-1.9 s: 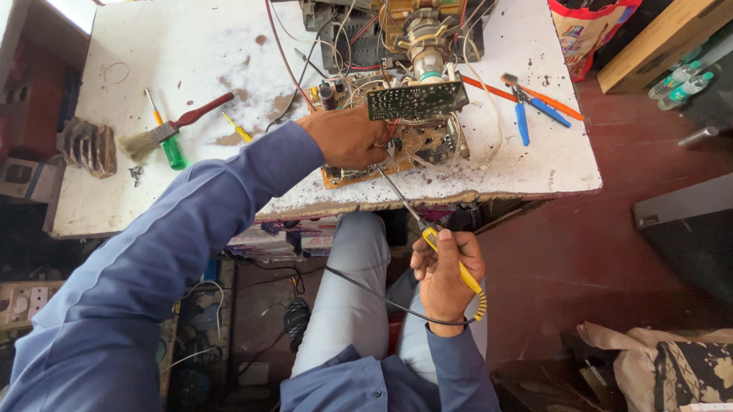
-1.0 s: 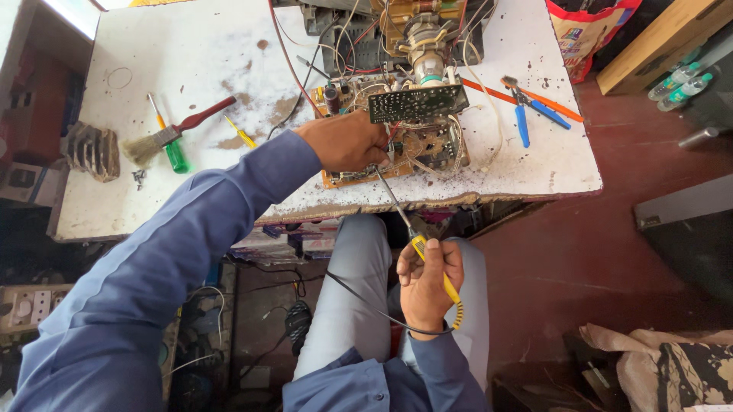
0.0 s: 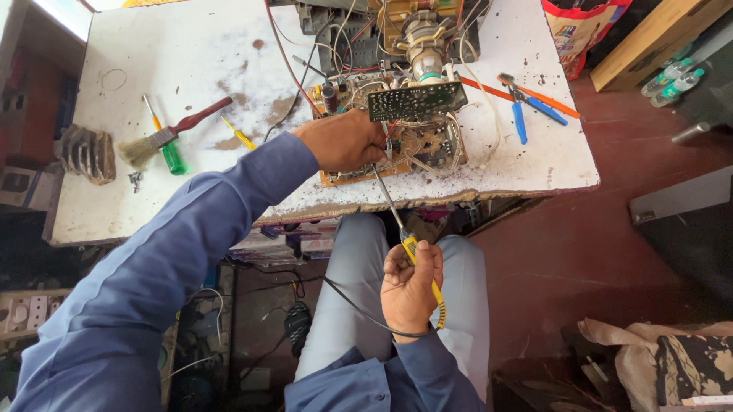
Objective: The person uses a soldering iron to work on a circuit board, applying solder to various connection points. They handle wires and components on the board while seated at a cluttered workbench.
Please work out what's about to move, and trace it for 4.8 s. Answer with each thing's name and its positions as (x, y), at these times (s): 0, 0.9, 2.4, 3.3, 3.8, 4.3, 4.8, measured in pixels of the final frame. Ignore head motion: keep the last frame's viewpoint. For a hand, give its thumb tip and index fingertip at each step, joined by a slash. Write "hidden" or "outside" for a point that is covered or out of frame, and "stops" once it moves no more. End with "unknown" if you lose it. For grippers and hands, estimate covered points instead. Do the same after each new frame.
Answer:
yellow soldering iron: (410, 245) (406, 245) (420, 251) (571, 223) (564, 218) (566, 217) (581, 226)
right hand: (425, 246)/(416, 251) (423, 245)/(411, 251) (437, 252)/(428, 255) (582, 219)/(579, 233) (574, 211)/(570, 227) (579, 211)/(577, 227) (601, 220)/(593, 229)

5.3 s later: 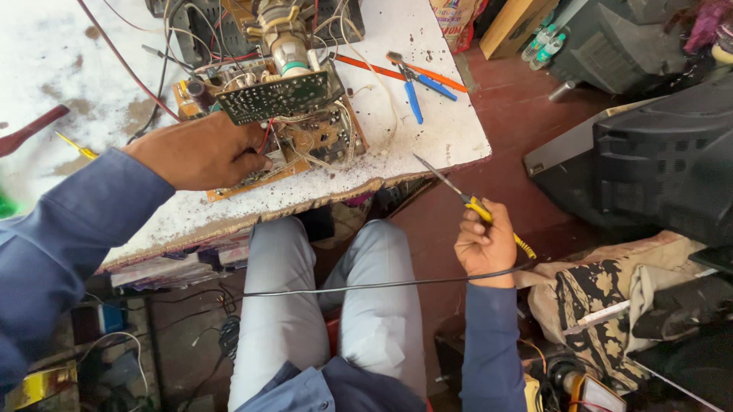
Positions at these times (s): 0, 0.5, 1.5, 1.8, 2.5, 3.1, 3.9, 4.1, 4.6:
yellow soldering iron: (474, 205) (422, 233) (342, 236) (329, 246) (295, 263) (301, 264) (323, 265) (323, 265) (314, 260)
right hand: (487, 200)/(480, 206) (440, 227)/(425, 232) (359, 232)/(350, 240) (344, 244)/(338, 251) (302, 270)/(301, 263) (308, 272)/(306, 260) (336, 271)/(332, 260) (337, 269)/(332, 257) (330, 263)/(322, 253)

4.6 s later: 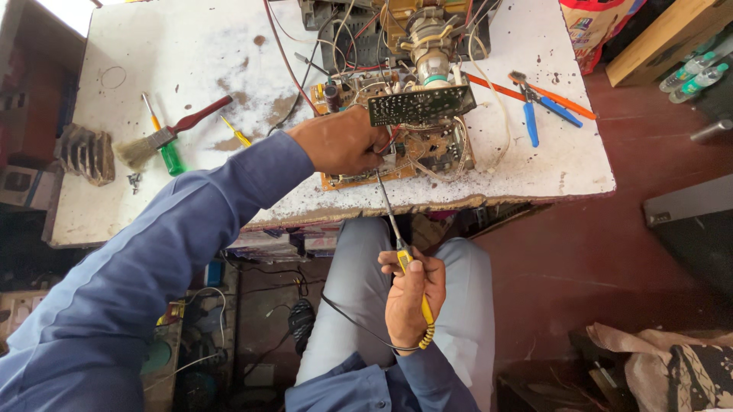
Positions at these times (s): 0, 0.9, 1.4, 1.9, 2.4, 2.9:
yellow soldering iron: (404, 259) (408, 267) (435, 270) stops
right hand: (419, 264)/(412, 254) (422, 272)/(418, 259) (449, 276)/(444, 265) stops

